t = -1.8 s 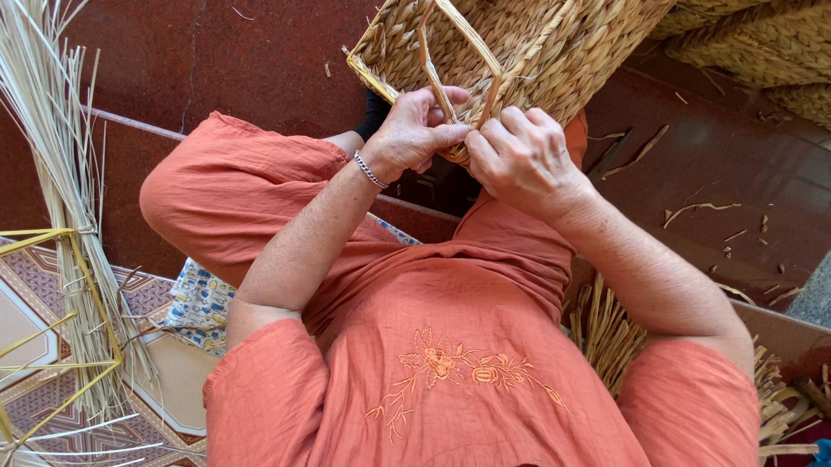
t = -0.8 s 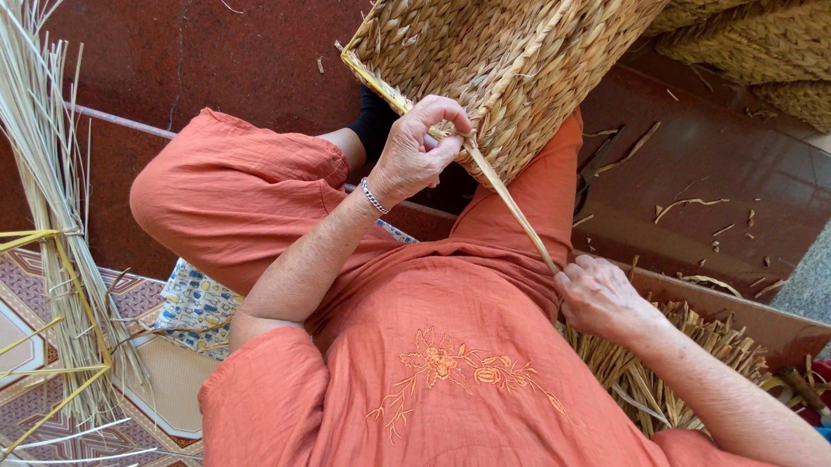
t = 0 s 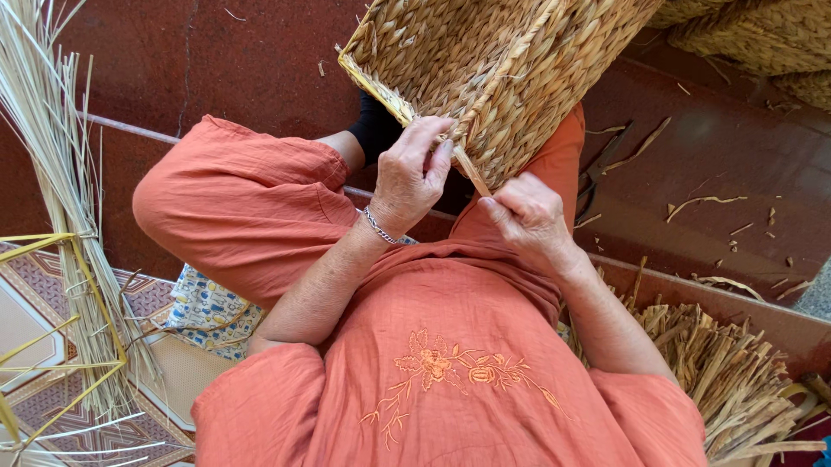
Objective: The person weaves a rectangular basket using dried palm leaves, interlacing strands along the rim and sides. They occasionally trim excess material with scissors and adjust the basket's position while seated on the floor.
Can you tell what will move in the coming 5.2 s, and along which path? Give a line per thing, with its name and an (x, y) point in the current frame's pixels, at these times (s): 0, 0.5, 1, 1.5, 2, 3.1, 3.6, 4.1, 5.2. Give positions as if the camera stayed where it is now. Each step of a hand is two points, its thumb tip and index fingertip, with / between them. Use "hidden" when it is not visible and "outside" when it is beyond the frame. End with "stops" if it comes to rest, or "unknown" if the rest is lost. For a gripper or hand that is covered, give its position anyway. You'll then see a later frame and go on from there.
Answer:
rectangular woven basket: (493, 58) (489, 60) (485, 46) (496, 58) (455, 102) (460, 94) (450, 84) (445, 84) (454, 86)
dried palm leaf strand: (487, 195) (486, 223) (434, 172) (404, 180) (390, 204) (405, 97) (525, 42) (559, 48) (515, 183)
left hand: (446, 142)/(447, 123) (449, 161)/(445, 135) (419, 120)/(420, 117) (415, 105)/(416, 114) (448, 165)/(468, 168) (360, 61)/(391, 89) (511, 154)/(516, 143) (518, 181)/(520, 166) (513, 189)/(523, 130)
right hand: (483, 203)/(500, 208) (483, 232)/(480, 240) (466, 186)/(503, 126) (469, 190)/(530, 124) (527, 230)/(563, 169) (529, 210)/(547, 168) (519, 188)/(553, 161) (515, 188)/(558, 179) (547, 274)/(547, 277)

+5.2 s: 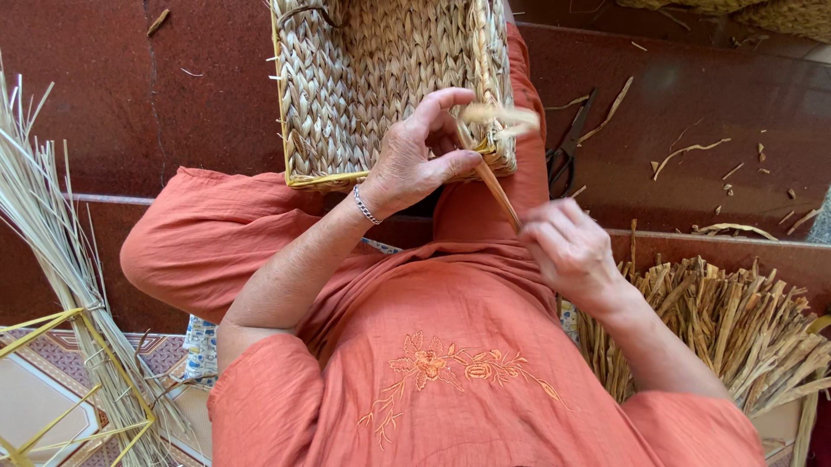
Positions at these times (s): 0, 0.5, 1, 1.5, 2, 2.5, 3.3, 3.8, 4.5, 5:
rectangular woven basket: (392, 71) (400, 70) (425, 88) (421, 92) (428, 79) (425, 69) (446, 10) (435, 14) (424, 103) (440, 91)
dried palm leaf strand: (478, 153) (503, 221) (529, 238) (547, 235) (546, 251) (436, 30) outside (510, 13) (500, 26) (485, 28)
left hand: (475, 160)/(471, 98) (473, 159)/(467, 149) (534, 161)/(525, 159) (500, 185)/(497, 176) (520, 188)/(529, 172) (500, 80)/(502, 99) (494, 12)/outside (425, 112)/(416, 109) (475, 95)/(463, 40) (466, 28)/(466, 19)
right hand: (533, 238)/(533, 240) (536, 297)/(537, 288) (522, 199)/(527, 207) (533, 231)/(544, 258) (559, 246)/(544, 270) (525, 144)/(540, 100) (512, 104)/(549, 52) (520, 89)/(554, 34) (579, 79)/(566, 35) (563, 64)/(561, 36)

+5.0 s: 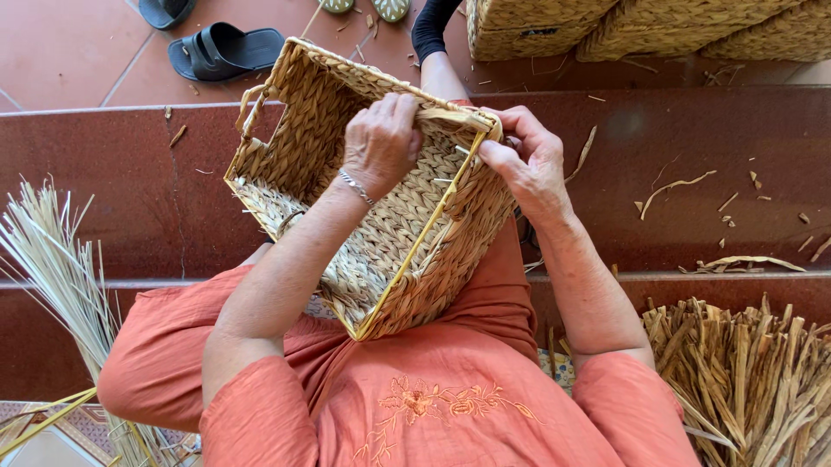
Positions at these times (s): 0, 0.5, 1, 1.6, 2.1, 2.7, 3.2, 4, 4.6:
dried palm leaf strand: (426, 115) (369, 67) (415, 50) (414, 62) (587, 207) (526, 188) (536, 222) (376, 89) (370, 81)
left hand: (409, 117)/(407, 110) (344, 76)/(363, 95) (452, 134)/(454, 121) (458, 137)/(464, 137) (469, 159)/(464, 123) (477, 159)/(468, 143) (493, 184)/(477, 120) (349, 66)/(269, 29) (365, 88)/(393, 112)
right hand: (485, 145)/(480, 120) (484, 149)/(487, 111) (483, 151)/(508, 127) (518, 148)/(519, 152) (733, 264)/(724, 277) (509, 177)/(518, 194) (519, 204)/(526, 221) (485, 151)/(495, 116) (481, 155)/(495, 116)

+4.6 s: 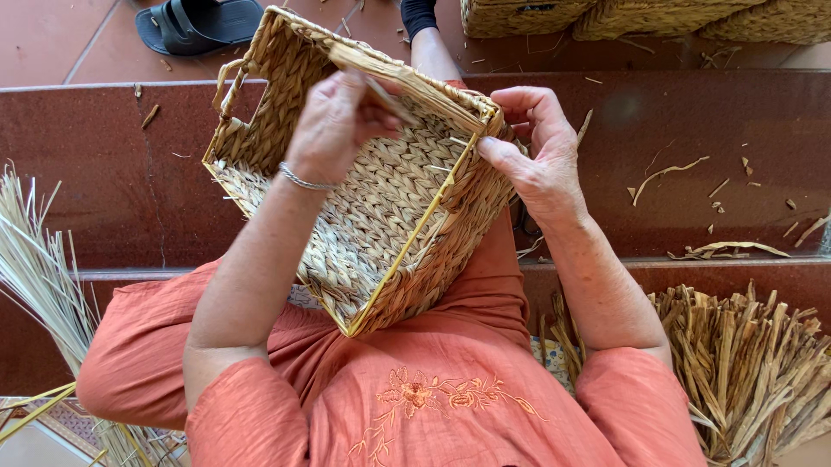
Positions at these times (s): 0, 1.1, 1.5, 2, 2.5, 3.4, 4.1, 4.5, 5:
dried palm leaf strand: (364, 61) (426, 57) (415, 69) (506, 175) (490, 191) (415, 221) (384, 94) (385, 83) (399, 119)
left hand: (358, 69)/(388, 95) (468, 131)/(460, 116) (462, 129)/(462, 114) (457, 144)/(466, 116) (467, 158)/(468, 148) (465, 141)/(452, 148) (372, 75)/(334, 25) (381, 89)/(386, 107) (451, 151)/(454, 134)
right hand: (483, 143)/(498, 101) (483, 143)/(496, 131) (482, 148)/(492, 130) (572, 267)/(580, 269) (525, 241)/(517, 203) (490, 187)/(492, 181) (477, 163)/(504, 104) (477, 164)/(505, 109) (475, 163)/(500, 144)

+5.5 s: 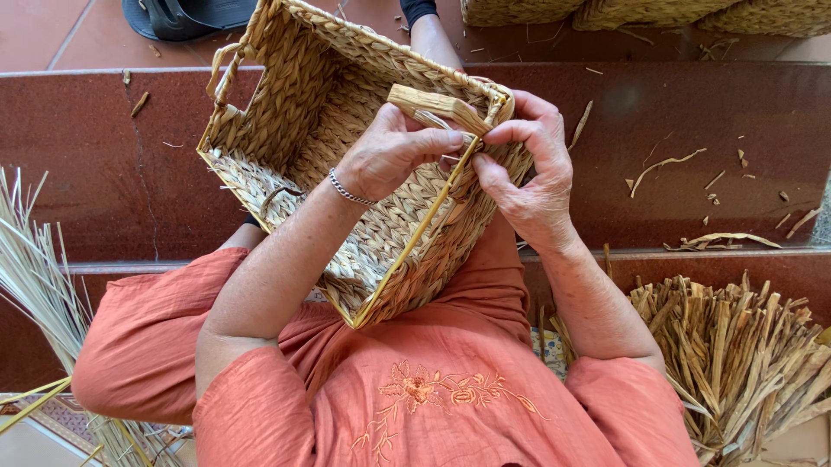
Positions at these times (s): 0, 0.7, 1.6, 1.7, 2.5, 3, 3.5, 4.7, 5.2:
dried palm leaf strand: (409, 99) (491, 186) (493, 232) (495, 227) (385, 91) (389, 104) (396, 121) (408, 117) (487, 194)
left hand: (459, 142)/(468, 116) (464, 143)/(475, 129) (470, 164)/(462, 164) (465, 162)/(459, 151) (365, 71)/(313, 20) (374, 110)/(367, 100) (434, 162)/(442, 150) (447, 157)/(457, 134) (450, 159)/(462, 146)
right hand: (479, 159)/(491, 140) (531, 273)/(537, 266) (478, 222)/(493, 236) (482, 223)/(490, 234) (478, 170)/(519, 94) (470, 176)/(519, 99) (470, 175)/(520, 99) (467, 177)/(480, 162) (532, 254)/(538, 250)

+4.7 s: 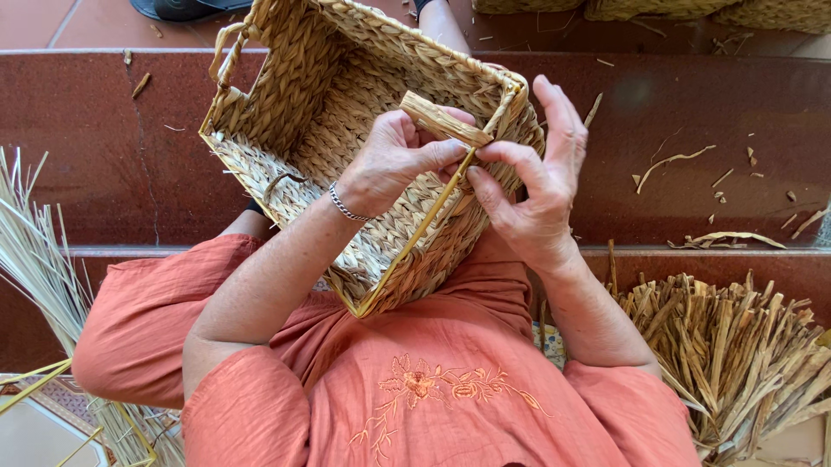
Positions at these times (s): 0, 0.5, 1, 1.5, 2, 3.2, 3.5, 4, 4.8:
dried palm leaf strand: (418, 106) (495, 186) (496, 218) (496, 218) (370, 117) (416, 129) (426, 118) (431, 125) (433, 140)
left hand: (456, 148)/(466, 125) (459, 150)/(471, 137) (469, 179)/(467, 148) (469, 175)/(474, 133) (415, 133)/(432, 123) (436, 158)/(441, 146) (447, 162)/(452, 149) (449, 162)/(458, 145) (449, 160)/(460, 150)
right hand: (475, 168)/(489, 154) (537, 247)/(544, 243) (504, 217)/(499, 199) (487, 225)/(495, 241) (484, 158)/(535, 78) (473, 176)/(528, 96) (474, 176)/(530, 93) (474, 173)/(531, 94) (489, 182)/(492, 188)

